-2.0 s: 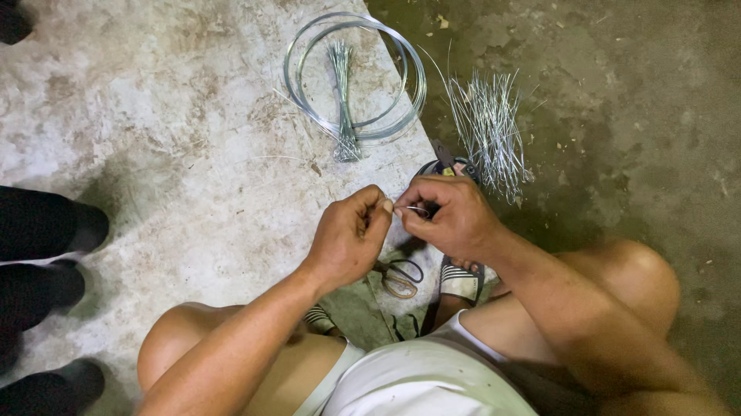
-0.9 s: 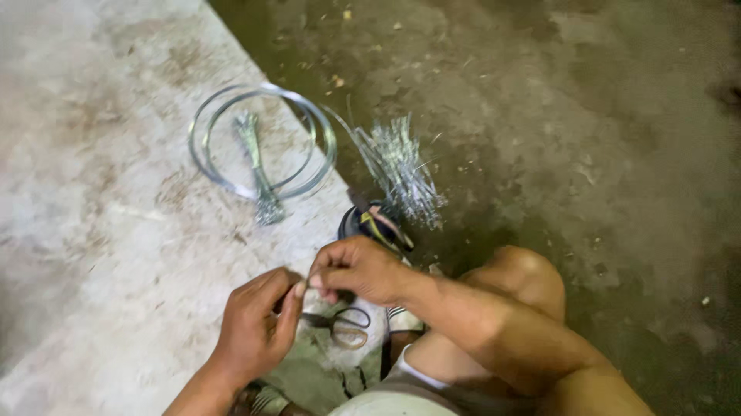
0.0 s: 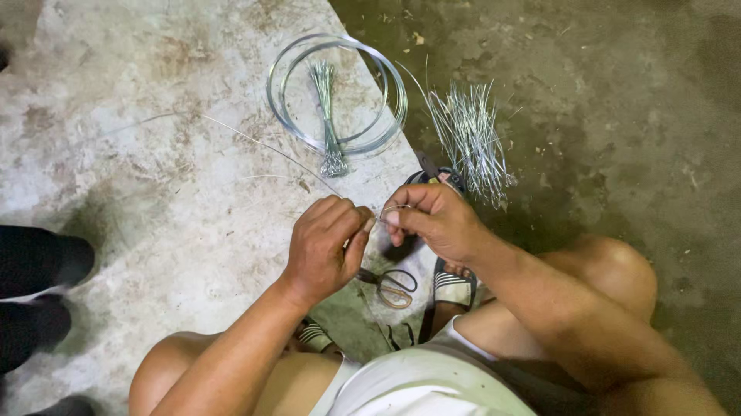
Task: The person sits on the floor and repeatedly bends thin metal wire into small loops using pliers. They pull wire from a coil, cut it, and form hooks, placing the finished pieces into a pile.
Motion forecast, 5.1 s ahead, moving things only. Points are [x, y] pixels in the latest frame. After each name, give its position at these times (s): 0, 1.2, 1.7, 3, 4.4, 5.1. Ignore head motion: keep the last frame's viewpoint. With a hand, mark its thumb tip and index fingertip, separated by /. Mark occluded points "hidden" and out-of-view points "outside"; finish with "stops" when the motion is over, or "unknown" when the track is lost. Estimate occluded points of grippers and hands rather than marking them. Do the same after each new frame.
thin metal wire strand: [330, 188] [380, 228] [387, 210] [482, 147] [301, 186] hidden
left hand: [365, 229]/[367, 221] [379, 226]/[381, 243] [374, 222]/[375, 206] [362, 219]/[365, 213] [367, 181]/[372, 178] [360, 147]/[374, 137]
right hand: [393, 217]/[388, 219] [391, 238]/[393, 231] [400, 205]/[398, 206] [557, 90]/[567, 110] [472, 103]/[468, 95] outside

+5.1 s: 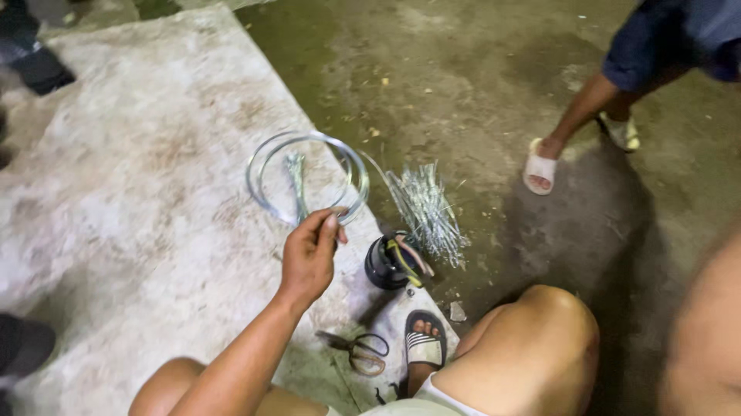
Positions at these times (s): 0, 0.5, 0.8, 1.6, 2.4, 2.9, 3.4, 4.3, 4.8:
thin metal wire strand: hidden hidden hidden hidden [317, 216] [311, 221] [335, 211] [334, 205] [327, 210]
left hand: [333, 221]/[345, 212] [287, 191]/[295, 178] [220, 180]/[227, 206] [180, 178]/[187, 178] [297, 216]/[298, 216] [312, 222]/[310, 221] [283, 213]/[285, 222] [297, 223]/[299, 221] [314, 220]/[311, 208]
right hand: [677, 81]/[685, 74] [535, 192]/[548, 184] [461, 184]/[461, 169] [359, 272]/[359, 269] [356, 215]/[347, 219] [453, 175]/[434, 149] [394, 207]/[387, 203] [384, 208]/[375, 200] [345, 214]/[346, 209]

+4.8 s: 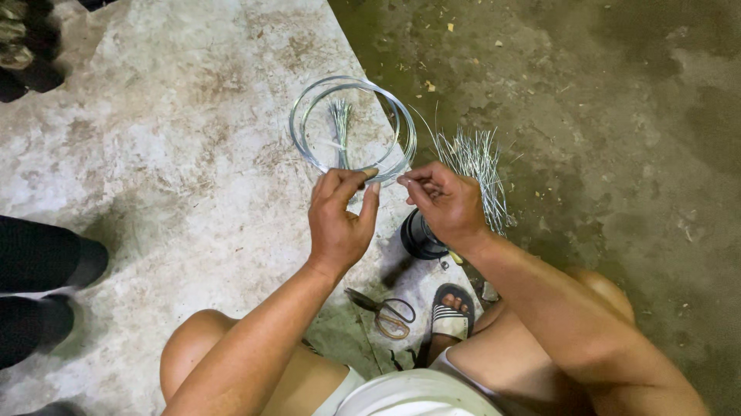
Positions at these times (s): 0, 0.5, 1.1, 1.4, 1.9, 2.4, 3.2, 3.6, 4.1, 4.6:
thin metal wire strand: [388, 177] [364, 186] [331, 188] [327, 193] [327, 195] [325, 196] [298, 191] [302, 195] [305, 196] [309, 197]
left hand: [374, 187]/[372, 173] [337, 172]/[331, 166] [240, 132]/[246, 116] [224, 127]/[232, 112] [217, 125]/[222, 105] [211, 127]/[216, 107] [196, 140]/[209, 124] [203, 142]/[216, 125] [206, 139]/[218, 122] [210, 143]/[223, 129]
right hand: [407, 183]/[407, 178] [383, 213]/[385, 206] [392, 229]/[392, 224] [400, 231]/[395, 223] [399, 237]/[395, 228] [400, 241]/[396, 232] [397, 233]/[398, 208] [393, 229]/[386, 224] [394, 225]/[386, 218] [396, 223]/[394, 219]

